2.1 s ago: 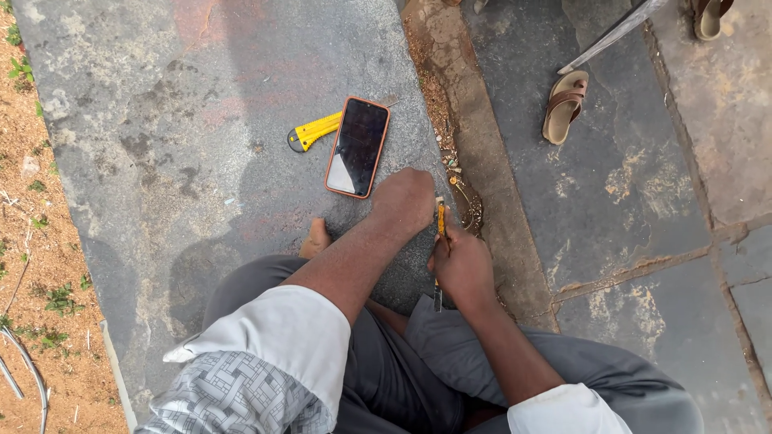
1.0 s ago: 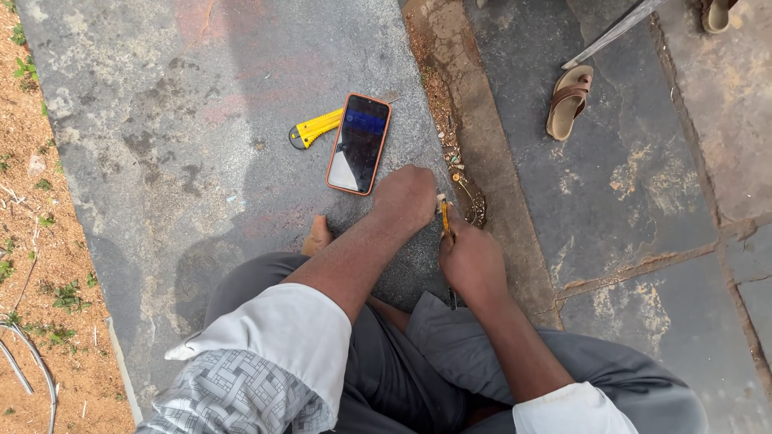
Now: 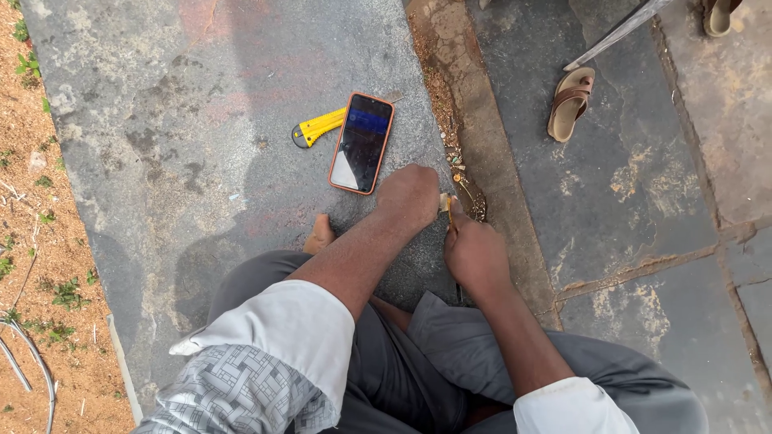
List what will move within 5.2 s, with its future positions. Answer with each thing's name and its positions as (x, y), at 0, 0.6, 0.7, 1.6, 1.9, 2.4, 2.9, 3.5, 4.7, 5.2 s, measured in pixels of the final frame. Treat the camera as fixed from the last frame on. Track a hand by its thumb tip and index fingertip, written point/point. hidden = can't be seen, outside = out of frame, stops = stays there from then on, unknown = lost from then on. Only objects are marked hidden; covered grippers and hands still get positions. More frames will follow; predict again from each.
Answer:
left hand: (425, 199)/(423, 190) (428, 206)/(420, 189) (427, 210)/(420, 190) (424, 206)/(417, 190) (427, 215)/(415, 191) stops
right hand: (454, 226)/(454, 199) (454, 231)/(452, 209) (455, 239)/(449, 212) (453, 237)/(449, 207) (450, 234)/(449, 204) (452, 239)/(448, 213) (454, 238)/(452, 213) (457, 236)/(452, 213) (445, 233)/(452, 202) (445, 240)/(449, 208)

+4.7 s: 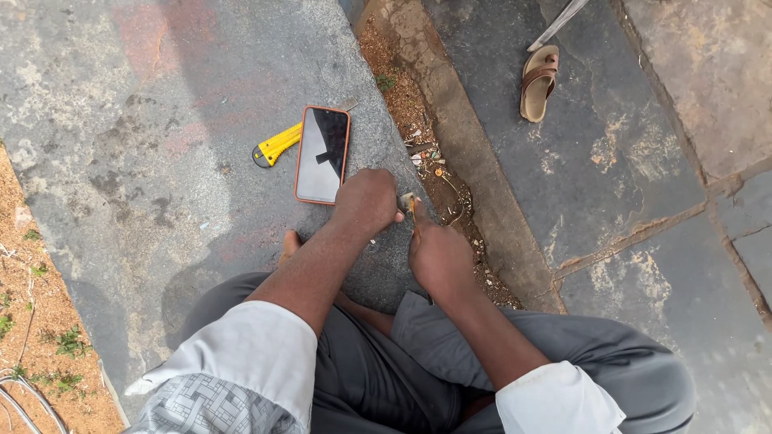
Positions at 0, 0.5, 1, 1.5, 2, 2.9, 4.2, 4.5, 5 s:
slim orange utility knife: (415, 221) (417, 237) (415, 220) (414, 222) stops

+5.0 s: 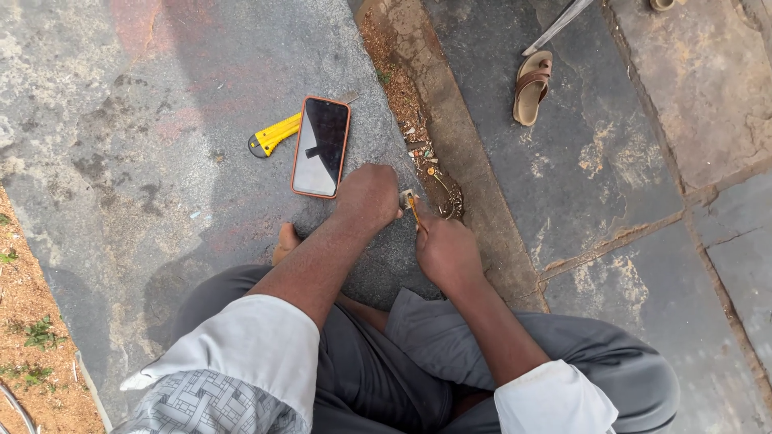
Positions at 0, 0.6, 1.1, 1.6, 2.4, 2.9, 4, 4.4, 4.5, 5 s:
right hand: (424, 228)/(416, 199) (422, 225)/(415, 198) (420, 218)/(417, 191) (420, 224)/(416, 201) (418, 219)/(417, 192) (421, 220)/(416, 198) (426, 220)/(431, 215) (415, 223)/(414, 239) (418, 213)/(414, 227) (418, 217)/(412, 234)

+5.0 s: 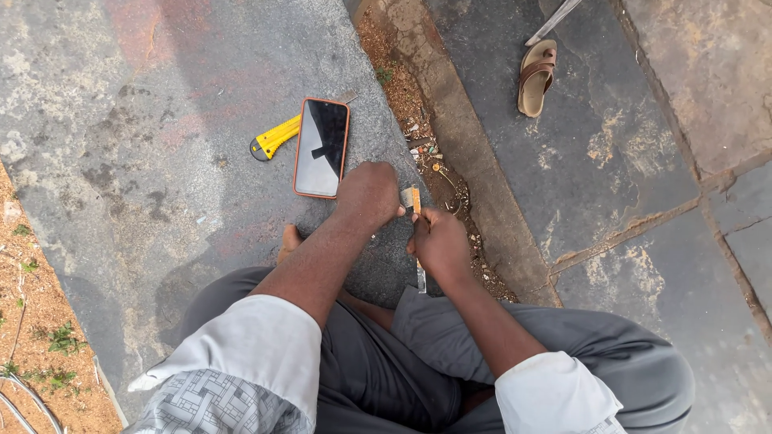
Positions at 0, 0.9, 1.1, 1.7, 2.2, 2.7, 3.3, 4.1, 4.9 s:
slim orange utility knife: (419, 229) (418, 234) (434, 229) (436, 191) (415, 213) (420, 212) (417, 210) stops
left hand: (402, 213)/(380, 189) (403, 215)/(382, 189) (402, 213)/(383, 188) (404, 212)/(385, 187) (402, 209)/(387, 186) (394, 198)/(387, 187) (392, 199)/(387, 188) (406, 200)/(392, 190) (409, 205)/(392, 192)
right hand: (416, 215)/(412, 233) (414, 213)/(406, 227) (428, 209)/(417, 210) (451, 195)/(430, 194) (414, 227)/(424, 191) (421, 220)/(422, 197) (418, 218)/(419, 193) (417, 210)/(415, 190) (414, 215)/(411, 195)

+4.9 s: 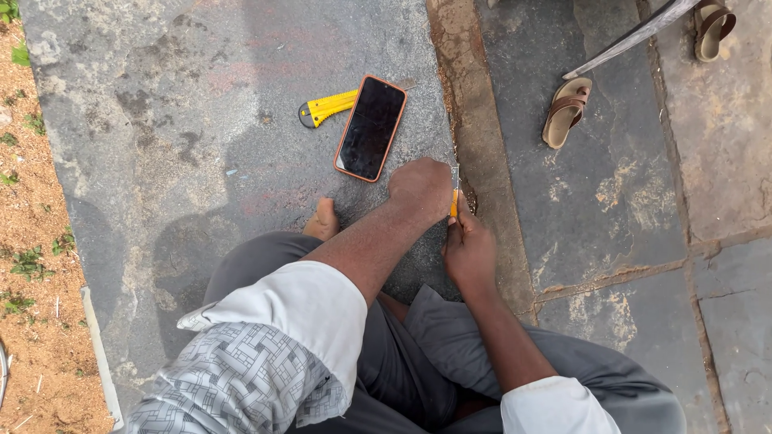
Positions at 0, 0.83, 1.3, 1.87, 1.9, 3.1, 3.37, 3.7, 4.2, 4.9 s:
slim orange utility knife: (454, 210) (455, 209) (455, 214) (449, 224) (449, 224) (453, 214) (453, 215) (449, 219) (450, 230) (446, 233)
left hand: (446, 207)/(431, 190) (440, 199)/(431, 187) (441, 198)/(432, 186) (437, 195)/(431, 185) (436, 195)/(431, 186) (440, 198)/(431, 188) (440, 198)/(431, 186) (437, 192)/(430, 185) (435, 191)/(431, 181) (423, 203)/(419, 183)
right hand: (451, 218)/(451, 197) (456, 216)/(459, 191) (455, 225)/(460, 198) (448, 225)/(464, 194) (447, 226)/(466, 195) (451, 217)/(454, 197) (450, 217)/(463, 186) (446, 221)/(465, 185) (446, 234)/(465, 195) (443, 236)/(465, 195)

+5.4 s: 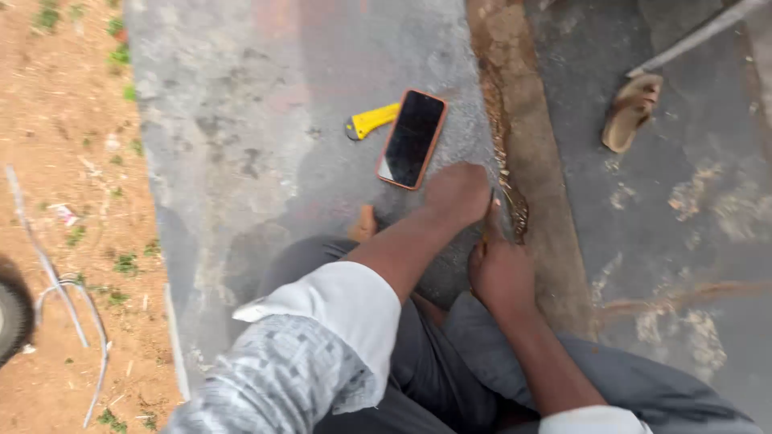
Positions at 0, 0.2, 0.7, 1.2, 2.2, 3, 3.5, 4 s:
slim orange utility knife: (490, 211) (454, 196) hidden hidden hidden hidden hidden hidden
left hand: (479, 192)/(469, 186) (444, 182)/(434, 171) (440, 185)/(435, 175) (440, 194)/(431, 177) (441, 195)/(431, 178) (440, 201)/(429, 178) stops
right hand: (482, 243)/(501, 203) (449, 234)/(464, 193) (449, 248)/(463, 202) (456, 246)/(463, 200) (458, 248)/(466, 201) (454, 241)/(467, 195) (450, 246)/(458, 200) (454, 240)/(465, 193)

